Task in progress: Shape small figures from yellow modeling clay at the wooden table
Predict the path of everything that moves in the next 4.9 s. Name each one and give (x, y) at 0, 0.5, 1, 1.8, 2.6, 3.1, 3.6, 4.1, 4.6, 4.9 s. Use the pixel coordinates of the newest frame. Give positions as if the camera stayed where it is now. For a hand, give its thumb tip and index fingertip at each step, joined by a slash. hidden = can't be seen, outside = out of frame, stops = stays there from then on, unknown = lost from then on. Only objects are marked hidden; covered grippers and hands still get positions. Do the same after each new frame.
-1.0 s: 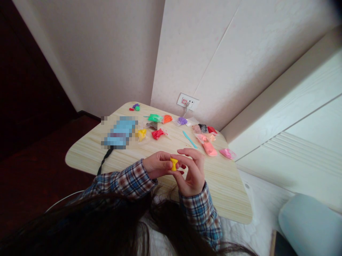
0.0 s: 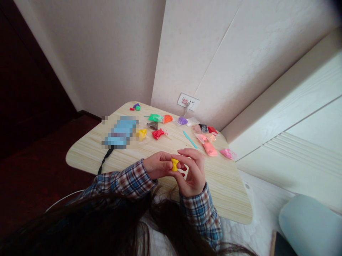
yellow clay piece: (174, 164) (174, 165) (176, 161) (179, 159) (178, 160) (175, 162) stops
left hand: (172, 164)/(174, 169) (171, 164)/(173, 170) (174, 159)/(179, 163) (176, 159)/(182, 160) (175, 160)/(181, 161) (174, 159)/(180, 162) (174, 158)/(178, 162) (175, 161)/(178, 164) stops

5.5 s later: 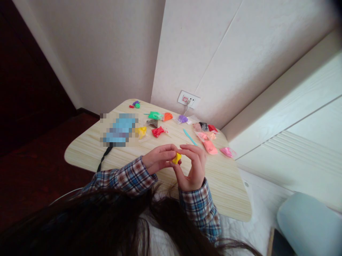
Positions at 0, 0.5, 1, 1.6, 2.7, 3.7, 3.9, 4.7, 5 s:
yellow clay piece: (177, 158) (177, 156) (176, 159) (176, 160) (175, 159) (177, 151) stops
left hand: (176, 156)/(178, 156) (176, 153)/(181, 154) (176, 156)/(178, 163) (175, 161)/(176, 167) (175, 156)/(177, 160) (177, 147)/(179, 152) (178, 149)/(179, 155) (181, 156)/(178, 155) (182, 154)/(178, 156)
right hand: (174, 160)/(177, 152) (173, 160)/(179, 151) (173, 162)/(177, 153) (174, 163)/(176, 154) (173, 165)/(177, 154) (183, 156)/(183, 150) (184, 155)/(182, 153) (184, 156)/(183, 157) (184, 156)/(182, 156)

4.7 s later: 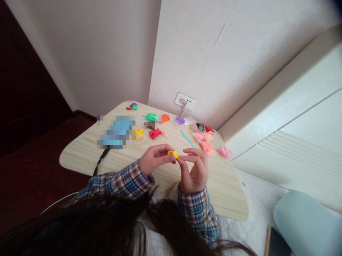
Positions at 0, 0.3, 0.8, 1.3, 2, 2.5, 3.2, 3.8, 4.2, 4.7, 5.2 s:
left hand: (178, 158)/(175, 157) (179, 156)/(175, 158) (177, 153)/(174, 154) (175, 154)/(175, 150) (177, 161)/(173, 154) (177, 160)/(174, 152) (177, 158)/(176, 155) (174, 154)/(177, 153) (174, 153)/(179, 151) (176, 155)/(175, 151) (173, 150)/(173, 151)

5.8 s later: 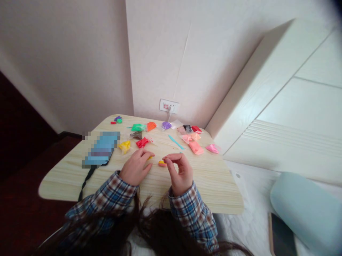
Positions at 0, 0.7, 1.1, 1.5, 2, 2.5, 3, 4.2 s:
left hand: (148, 163)/(152, 157) (158, 160)/(158, 161) (160, 164)/(159, 164) (159, 163)/(156, 166) (158, 163)/(156, 168) (158, 162)/(156, 166) (159, 162)/(158, 165) (158, 163)/(153, 164)
right hand: (165, 159)/(163, 160) (162, 162)/(160, 161) (161, 163)/(158, 162) (160, 164)/(156, 162) (159, 163)/(158, 165) (160, 162)/(157, 164) (161, 162)/(159, 164) (172, 159)/(168, 160)

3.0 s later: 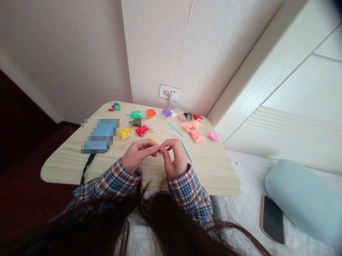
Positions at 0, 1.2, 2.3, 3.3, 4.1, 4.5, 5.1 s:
left hand: (161, 147)/(159, 150) (160, 147)/(155, 149) (158, 146)/(156, 147) (155, 144)/(154, 145) (152, 146)/(155, 143) (151, 151)/(156, 148) (155, 151)/(160, 148)
right hand: (163, 146)/(160, 149) (174, 144)/(170, 145) (164, 145)/(165, 147) (167, 144)/(162, 145) (165, 146)/(165, 150) stops

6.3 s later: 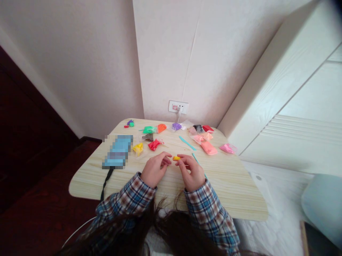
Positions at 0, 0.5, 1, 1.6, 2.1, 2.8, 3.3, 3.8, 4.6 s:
yellow and orange clay figure: (176, 159) (176, 157) (169, 157) (171, 160) stops
left hand: (164, 166)/(174, 158) (174, 163)/(173, 156) (174, 162)/(170, 153) (177, 165)/(172, 158) stops
right hand: (180, 160)/(176, 166) (176, 162)/(174, 165) (172, 167)/(171, 166) (180, 162)/(179, 164) (185, 161)/(181, 161) (181, 164)/(174, 160) (185, 162)/(180, 163) (183, 162)/(179, 163) (179, 161)/(178, 169)

